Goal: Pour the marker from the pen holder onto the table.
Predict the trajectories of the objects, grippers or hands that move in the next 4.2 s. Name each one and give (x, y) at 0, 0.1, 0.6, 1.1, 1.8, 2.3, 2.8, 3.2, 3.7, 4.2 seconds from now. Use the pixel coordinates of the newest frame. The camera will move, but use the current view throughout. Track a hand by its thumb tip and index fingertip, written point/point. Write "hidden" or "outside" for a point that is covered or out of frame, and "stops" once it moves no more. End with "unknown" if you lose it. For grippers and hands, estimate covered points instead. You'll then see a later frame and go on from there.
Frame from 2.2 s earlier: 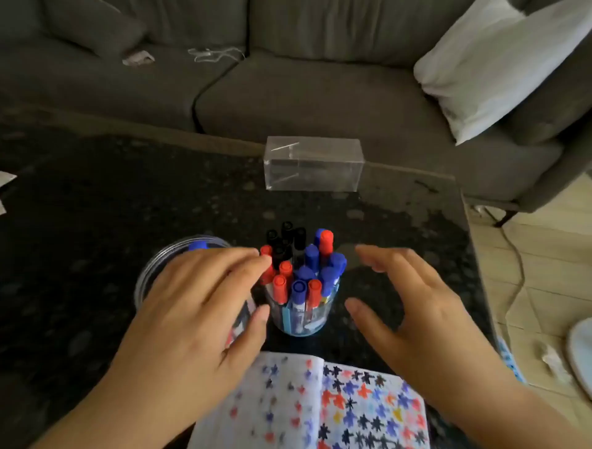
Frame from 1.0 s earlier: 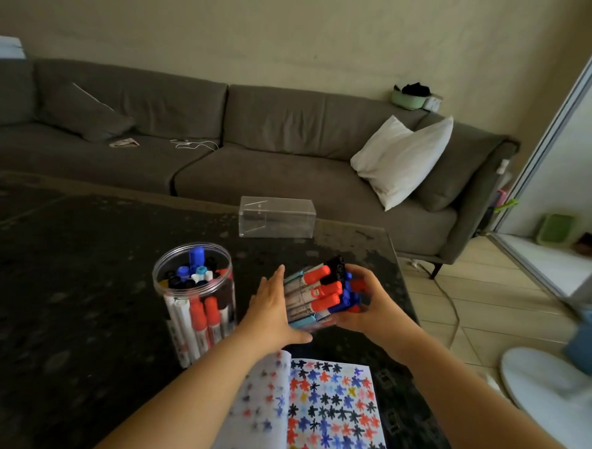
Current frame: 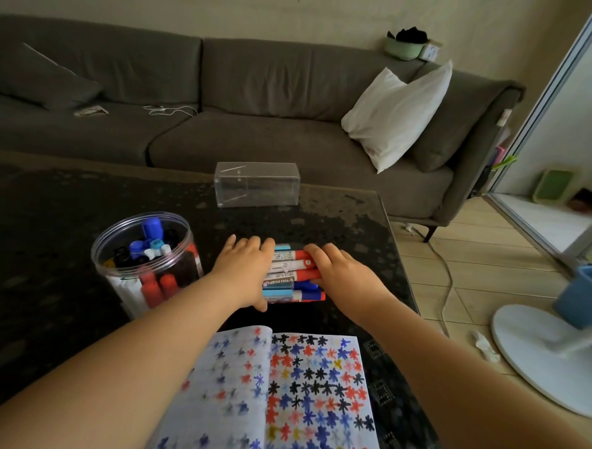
blue divided pen holder: (261, 276) (261, 276) (258, 276) (251, 268) (250, 269) (251, 271) (237, 263) (229, 243) (257, 255) (237, 250)
slim white marker with red cap: (289, 266) (291, 265) (301, 267) (356, 287) (298, 306) stops
bunch of red-capped markers: (294, 268) (294, 269) (294, 275) (282, 261) (282, 264) (294, 271) (321, 282) (316, 285) (303, 296) (303, 296)
bunch of black-capped white markers: hidden hidden hidden hidden hidden hidden (284, 247) (269, 218) (298, 237) (337, 253)
left hand: (269, 305)/(276, 235) (268, 305)/(275, 235) (285, 304)/(277, 234) (274, 295)/(259, 231) (274, 298)/(265, 227) (279, 297)/(280, 229) (255, 289)/(260, 226) (252, 268)/(247, 204) (273, 292)/(273, 229) (261, 276)/(245, 212)
right hand: (313, 281)/(303, 235) (309, 277)/(304, 241) (341, 265)/(336, 262) (387, 282)/(388, 273) (297, 257)/(299, 237) (317, 260)/(314, 249) (356, 278)/(350, 271) (349, 279)/(342, 273) (318, 241)/(325, 220) (356, 257)/(355, 248)

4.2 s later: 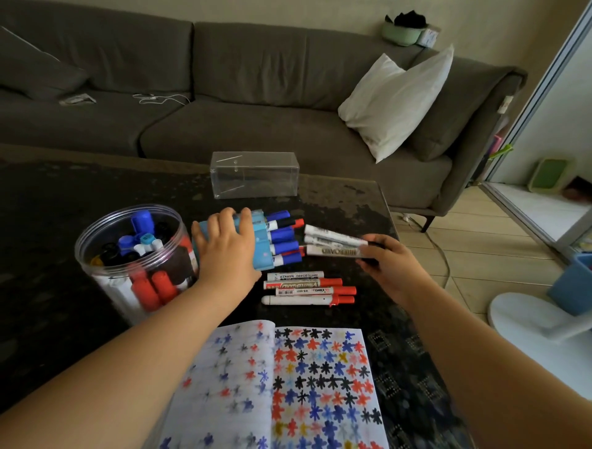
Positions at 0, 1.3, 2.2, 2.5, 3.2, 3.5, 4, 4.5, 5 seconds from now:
blue divided pen holder: (237, 243) (260, 252) (270, 255) (272, 254) (271, 256) (270, 257) (267, 252) (264, 246) (248, 236)
bunch of black-capped white markers: (340, 244) hidden hidden hidden hidden hidden (308, 284) stops
dark markers with blue caps: hidden hidden (314, 240) (318, 236) (315, 238) (313, 238) (324, 229) (321, 236) (348, 253)
left hand: (262, 269)/(245, 203) (287, 276)/(281, 211) (293, 280)/(287, 213) (294, 277)/(288, 211) (292, 282)/(291, 215) (289, 283)/(289, 215) (289, 285)/(279, 214) (284, 272)/(287, 207) (273, 262)/(266, 194)
right hand: (359, 248)/(359, 239) (327, 228)/(321, 223) (315, 241)/(310, 232) (321, 238)/(319, 226) (331, 231)/(328, 230) (335, 229)/(334, 228) (360, 215)/(354, 213) (318, 245)/(318, 227) (354, 264)/(350, 250)

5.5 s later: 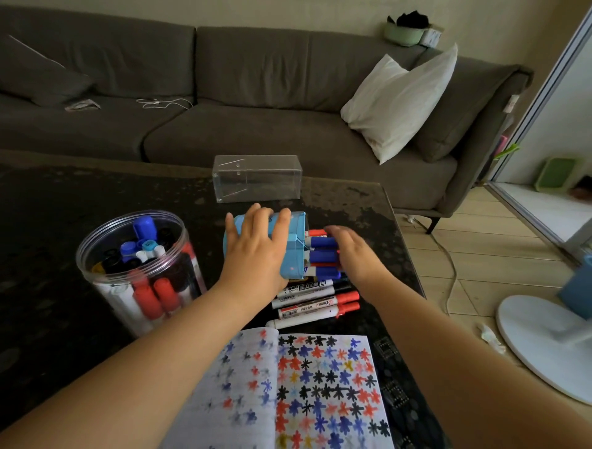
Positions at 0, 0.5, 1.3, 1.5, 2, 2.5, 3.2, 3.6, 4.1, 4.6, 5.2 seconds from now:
blue divided pen holder: (266, 243) (241, 241) (235, 238) (238, 234) (258, 224) (232, 162) (42, 268) (80, 297) (76, 290) stops
clear round plastic jar: (142, 271) (142, 271) (142, 271) (142, 271) (142, 271) (142, 271) (111, 303) (107, 304) (109, 280) (241, 258) (239, 287)
dark markers with blue caps: (324, 270) (295, 282) (295, 282) (295, 282) (295, 282) (295, 282) (295, 282) (295, 282) (295, 282) hidden hidden
white marker with blue cap: (320, 243) (333, 262) hidden hidden hidden hidden hidden hidden hidden hidden hidden
white marker with blue cap: hidden (295, 246) (336, 267) (312, 280) (306, 296) (306, 296) hidden hidden hidden hidden hidden
left hand: (291, 274)/(284, 206) (270, 270)/(252, 203) (261, 264)/(244, 197) (267, 260)/(238, 194) (284, 253)/(233, 196) (263, 168)/(225, 132) (66, 292)/(11, 241) (100, 320)/(51, 271) (173, 322)/(108, 195) (258, 295)/(293, 223) (261, 316)/(268, 229)
right hand: (331, 231)/(321, 229) (361, 249)/(359, 250) (354, 252)/(353, 253) (326, 258)/(325, 255) (317, 261)/(323, 235) (292, 172)/(273, 156) (92, 297)/(135, 191) (85, 289)/(130, 193) (69, 243)/(167, 155) (312, 252)/(291, 258) (286, 289)/(279, 280)

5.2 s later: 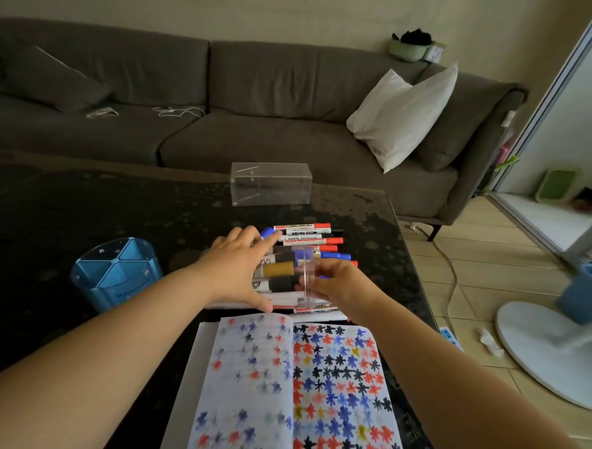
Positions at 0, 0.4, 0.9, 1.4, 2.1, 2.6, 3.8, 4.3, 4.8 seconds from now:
clear round plastic jar: (261, 278) (260, 277) (259, 280) (260, 292) (261, 296) (261, 296) (238, 272) (229, 273) (214, 269)
left hand: (279, 304)/(285, 229) (275, 310)/(279, 239) (275, 310)/(278, 240) (274, 319)/(274, 242) (276, 327)/(281, 251) (275, 325)/(279, 248) (237, 324)/(218, 242) (243, 326)/(213, 230) (256, 305)/(242, 220)
right hand: (301, 282)/(294, 274) (301, 283)/(294, 276) (305, 283)/(297, 279) (311, 262)/(304, 256) (307, 273)/(309, 259) (308, 285)/(301, 280) (263, 277)/(260, 260) (245, 260)/(231, 244) (232, 260)/(223, 249)

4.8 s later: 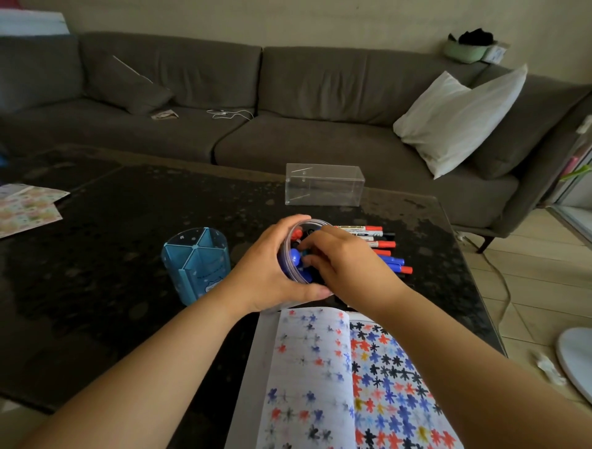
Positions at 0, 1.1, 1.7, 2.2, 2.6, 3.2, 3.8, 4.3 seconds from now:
clear round plastic jar: (296, 259) (302, 264) (299, 260) (307, 260) (323, 259) (310, 274) (292, 271) (286, 279)
white marker with light blue end: hidden hidden (327, 222) (356, 278) hidden hidden hidden hidden
left hand: (331, 296)/(316, 217) (327, 303)/(313, 218) (324, 287)/(304, 211) (318, 305)/(315, 207) (359, 296)/(387, 234) (350, 310)/(360, 238) (328, 310)/(330, 231) (325, 320)/(312, 245)
right hand: (305, 253)/(296, 243) (301, 246)/(313, 264) (336, 204)/(344, 211) (368, 276)/(365, 285) (390, 246)/(363, 250) (358, 284)/(352, 278) (382, 275)/(386, 264) (323, 271)/(323, 261)

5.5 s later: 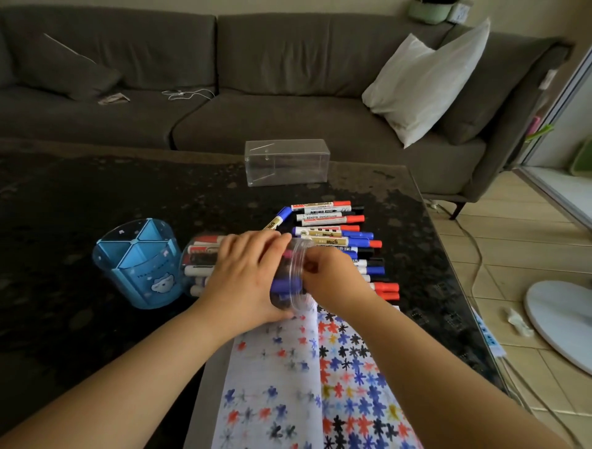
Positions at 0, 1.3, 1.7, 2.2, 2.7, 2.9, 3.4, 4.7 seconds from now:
clear round plastic jar: (245, 270) (268, 232) (266, 237) (249, 237) (242, 232) (247, 231) (229, 235) (242, 229)
black and silver marker: hidden (330, 246) (325, 237) (326, 232) (328, 264) stops
thick white marker with blue cap: hidden (306, 257) (303, 249) (287, 244) (279, 240) (280, 247) (323, 249) (348, 257)
left hand: (293, 320)/(283, 238) (287, 258)/(332, 209) (295, 264)/(321, 195) (281, 267)/(299, 194) (278, 261)/(290, 185) (280, 269)/(298, 196) (266, 264)/(278, 191) (262, 272)/(279, 195)
right hand: (302, 265)/(290, 264) (345, 233)/(319, 232) (329, 233)/(317, 229) (330, 233)/(329, 231) (329, 223)/(329, 211) (307, 235)/(291, 240) (351, 240)/(342, 236) (309, 219)/(299, 213)

